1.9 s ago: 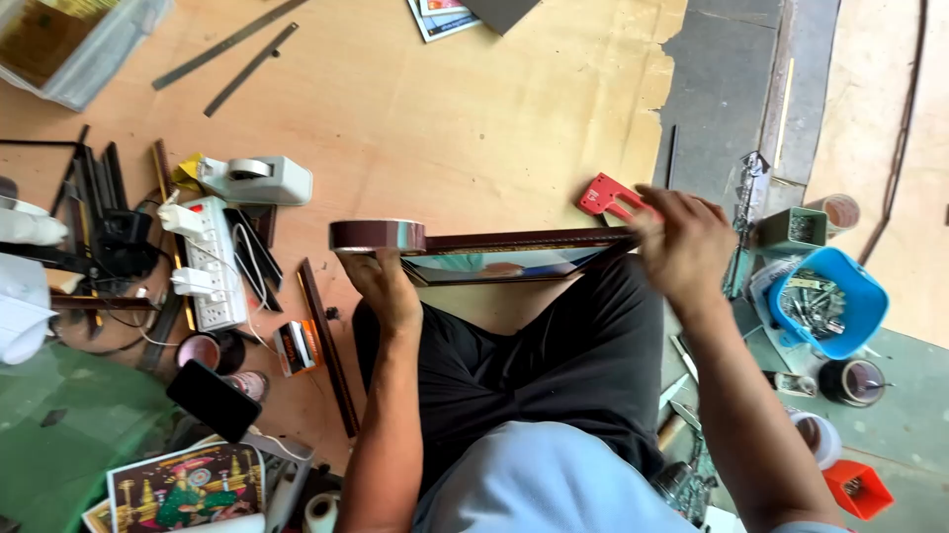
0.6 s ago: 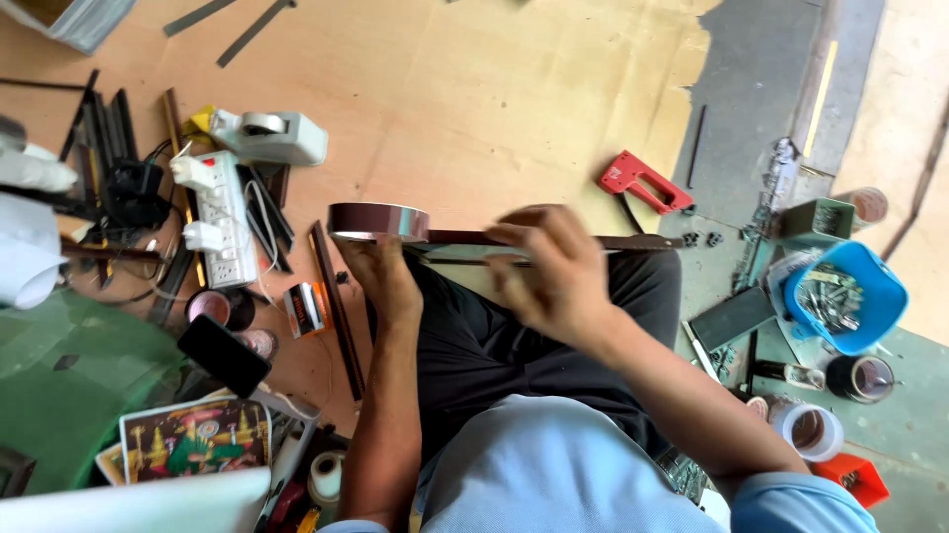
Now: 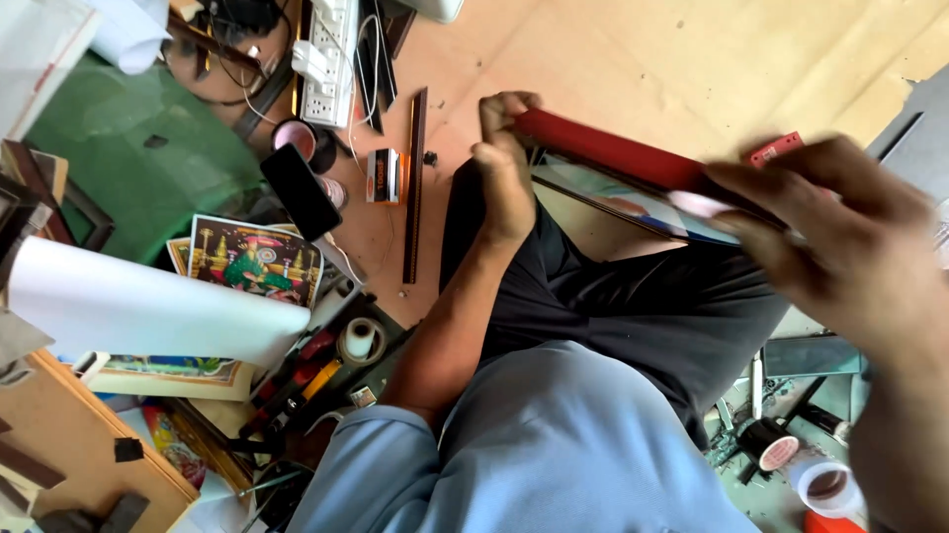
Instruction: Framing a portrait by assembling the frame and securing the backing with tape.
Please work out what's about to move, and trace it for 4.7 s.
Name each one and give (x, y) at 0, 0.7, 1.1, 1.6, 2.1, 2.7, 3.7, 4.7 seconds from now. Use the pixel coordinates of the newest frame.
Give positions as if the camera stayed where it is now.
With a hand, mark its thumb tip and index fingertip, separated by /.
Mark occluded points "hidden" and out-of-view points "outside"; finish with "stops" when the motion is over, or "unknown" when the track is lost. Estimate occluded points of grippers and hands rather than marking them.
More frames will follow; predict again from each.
dark brown framed portrait: (641, 192) (633, 184) (637, 180) (642, 178) (693, 210) (717, 201) (719, 203) (700, 191)
maroon tape roll: (734, 200) (731, 184) (771, 191) (824, 200) (878, 210) outside outside outside
left hand: (471, 157)/(526, 112) (551, 132)/(531, 114) (576, 136)/(531, 88) (542, 119)/(511, 67) (643, 182)/(661, 146) (661, 186)/(673, 152) (658, 187)/(680, 160) (775, 246)/(839, 226)
right hand: (715, 220)/(719, 165) (708, 210)/(640, 174) (709, 210)/(654, 168) (704, 216)/(653, 166) (764, 226)/(758, 206) (912, 265)/(933, 248) (902, 277)/(919, 266) (894, 270)/(919, 268)

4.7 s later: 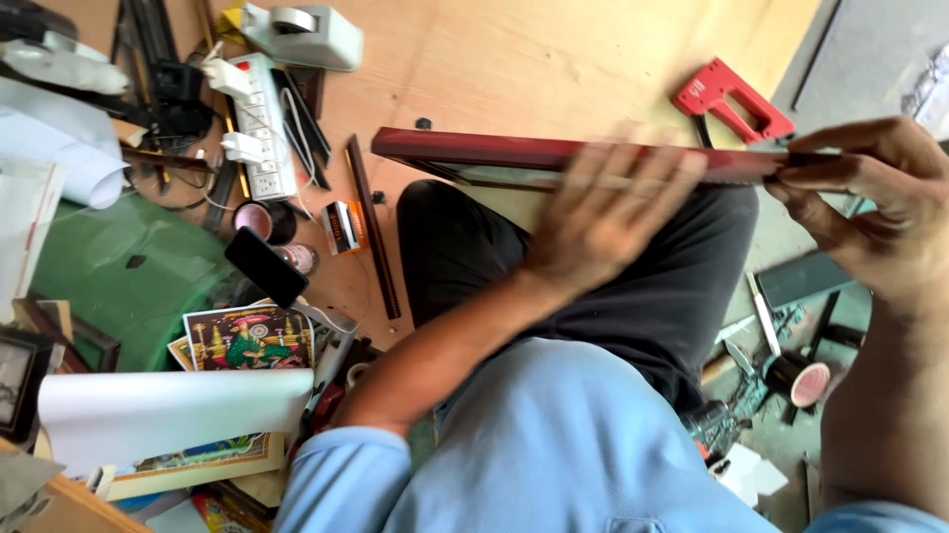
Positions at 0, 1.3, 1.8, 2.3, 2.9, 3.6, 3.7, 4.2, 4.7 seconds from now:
dark brown framed portrait: (564, 164) (574, 167) (577, 167) (566, 186) (566, 183) (572, 183) (564, 184) (568, 175) (578, 192)
maroon tape roll: (830, 166) (833, 160) (827, 167) (838, 185) (834, 188) (833, 182) (839, 184) (840, 180) (832, 192)
left hand: (657, 193)/(694, 159) (497, 168)/(457, 117) (401, 144)/(404, 135) (409, 146)/(415, 166) (414, 146)/(421, 167) (416, 139)/(423, 164) (417, 140)/(423, 165) (408, 147)/(418, 172) (400, 155)/(413, 137)
right hand: (770, 184)/(788, 175) (779, 193)/(772, 168) (755, 188)/(750, 176) (696, 207)/(723, 189) (643, 200)/(656, 181) (596, 189)/(590, 167) (570, 185)/(564, 168) (529, 185)/(518, 164) (484, 191)/(480, 174)

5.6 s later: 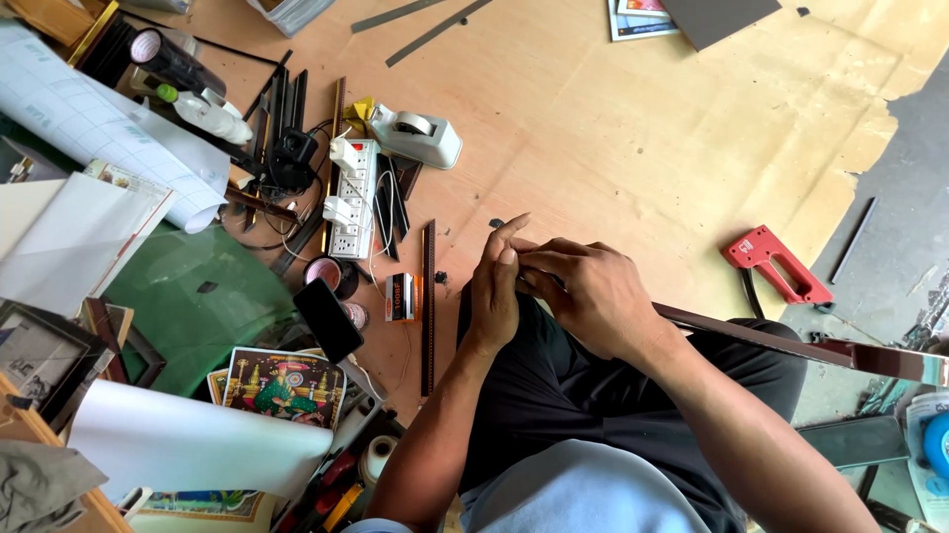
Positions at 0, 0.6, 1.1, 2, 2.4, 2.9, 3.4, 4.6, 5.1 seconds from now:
dark brown framed portrait: (660, 314) (654, 311) (650, 314) (654, 310) (668, 318) (657, 312) (540, 272) (613, 299) (607, 292)
maroon tape roll: (899, 363) (894, 364) (891, 358) (939, 335) outside (876, 336) (641, 207) (462, 221) (468, 229)
left hand: (502, 247)/(526, 219) (494, 249)/(520, 210) (497, 248)/(514, 251) (489, 226)/(515, 244) (508, 235)/(511, 250) (711, 303)/(688, 271) (527, 240)/(492, 197) (458, 236)/(429, 218) (471, 243)/(450, 227)
right hand: (524, 280)/(520, 262) (512, 275)/(505, 256) (515, 270)/(522, 244) (817, 325)/(843, 293) (822, 360)/(881, 336) (867, 335)/(861, 325) (648, 239)/(646, 233) (729, 336)/(774, 337) (667, 338)/(724, 298)

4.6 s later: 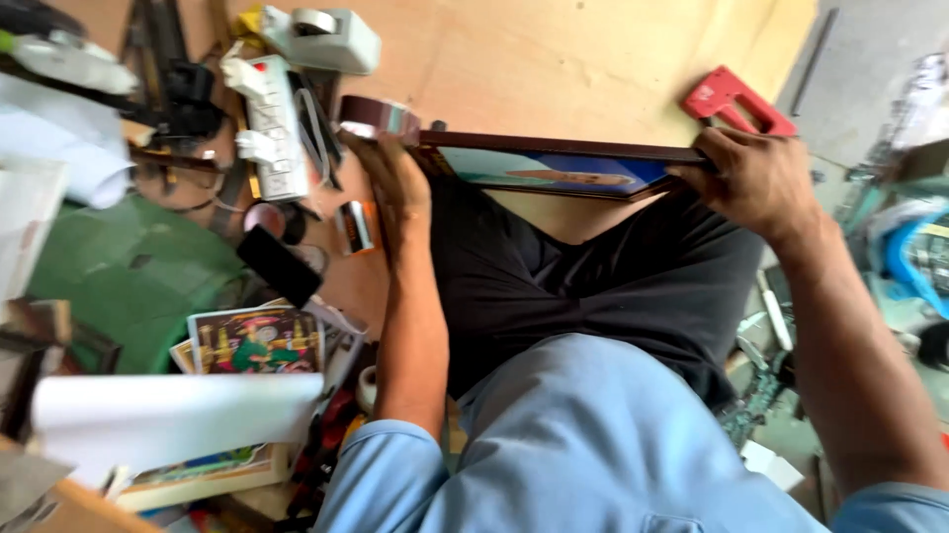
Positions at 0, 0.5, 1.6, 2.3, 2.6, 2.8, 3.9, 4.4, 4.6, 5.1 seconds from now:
dark brown framed portrait: (552, 166) (549, 166) (563, 192) (497, 183) (495, 178) (487, 179) (528, 162) (553, 149) stops
maroon tape roll: (380, 120) (390, 129) (370, 168) (556, 162) (550, 160) (556, 157) (601, 140) (780, 150) stops
left hand: (379, 138)/(343, 125) (395, 143)/(371, 132) (401, 152)/(386, 144) (340, 170)/(372, 153) (368, 154)/(380, 148) (400, 149)/(369, 138) (512, 172)/(486, 125) (514, 166)/(499, 126) (514, 165)/(508, 126) (510, 163)/(512, 128)
right hand: (670, 173)/(714, 163) (610, 192)/(661, 134) (380, 167)/(352, 137) (542, 179)/(521, 177) (534, 179)/(503, 174) (534, 180)/(498, 173) (597, 161)/(560, 152) (736, 164)/(740, 144) (735, 161)/(744, 146) (734, 166)/(742, 151)

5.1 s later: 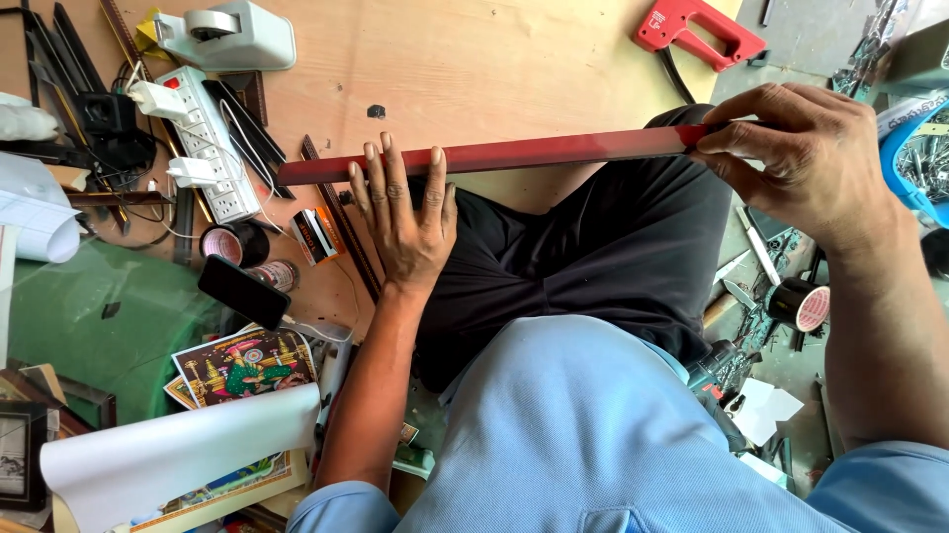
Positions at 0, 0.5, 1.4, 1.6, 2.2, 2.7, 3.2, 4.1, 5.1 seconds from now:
dark brown framed portrait: (494, 155) (493, 150) (507, 146) (506, 145) (483, 149) (489, 148) (479, 157) (477, 157) (468, 160)
maroon tape roll: (749, 136) (751, 133) (751, 121) (774, 116) (754, 118) (755, 105) (740, 124) hidden (718, 135)
left hand: (450, 180)/(440, 147) (459, 172)/(459, 137) (675, 162)/(713, 116) (678, 163)/(714, 116) (363, 182)/(309, 142) (290, 163)/(296, 146) (292, 142)/(304, 155) stops
right hand: (696, 161)/(702, 144) (699, 159)/(705, 143) (705, 134)/(727, 78) (704, 132)/(720, 96) (688, 135)/(688, 129) (701, 146)/(694, 124) (656, 144)/(660, 130) (615, 141)/(641, 124) (546, 151)/(551, 132)

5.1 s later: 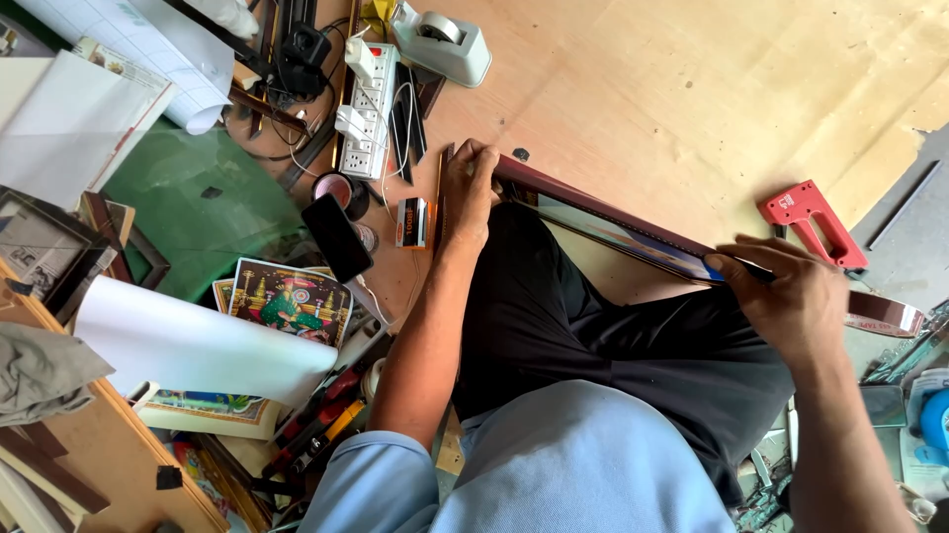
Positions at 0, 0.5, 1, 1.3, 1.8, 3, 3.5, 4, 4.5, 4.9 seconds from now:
dark brown framed portrait: (638, 234) (639, 238) (637, 236) (634, 235) (649, 239) (666, 250) (662, 248) (651, 243) (660, 249) (650, 253)
left hand: (491, 148)/(492, 165) (496, 147)/(497, 166) (496, 148)/(500, 166) (494, 149)/(494, 172) (495, 147)/(499, 166) (491, 150)/(519, 133) (487, 151)/(523, 138) (485, 152)/(518, 133) (490, 155)/(518, 136) (478, 154)/(496, 170)
right hand: (712, 259)/(719, 247) (669, 240)/(671, 230) (639, 226)/(636, 216) (624, 222)/(628, 214) (604, 214)/(602, 203) (543, 190)/(542, 183) (524, 184)/(525, 175) (511, 178)/(504, 164) (510, 175)/(504, 160) (513, 189)/(500, 152)

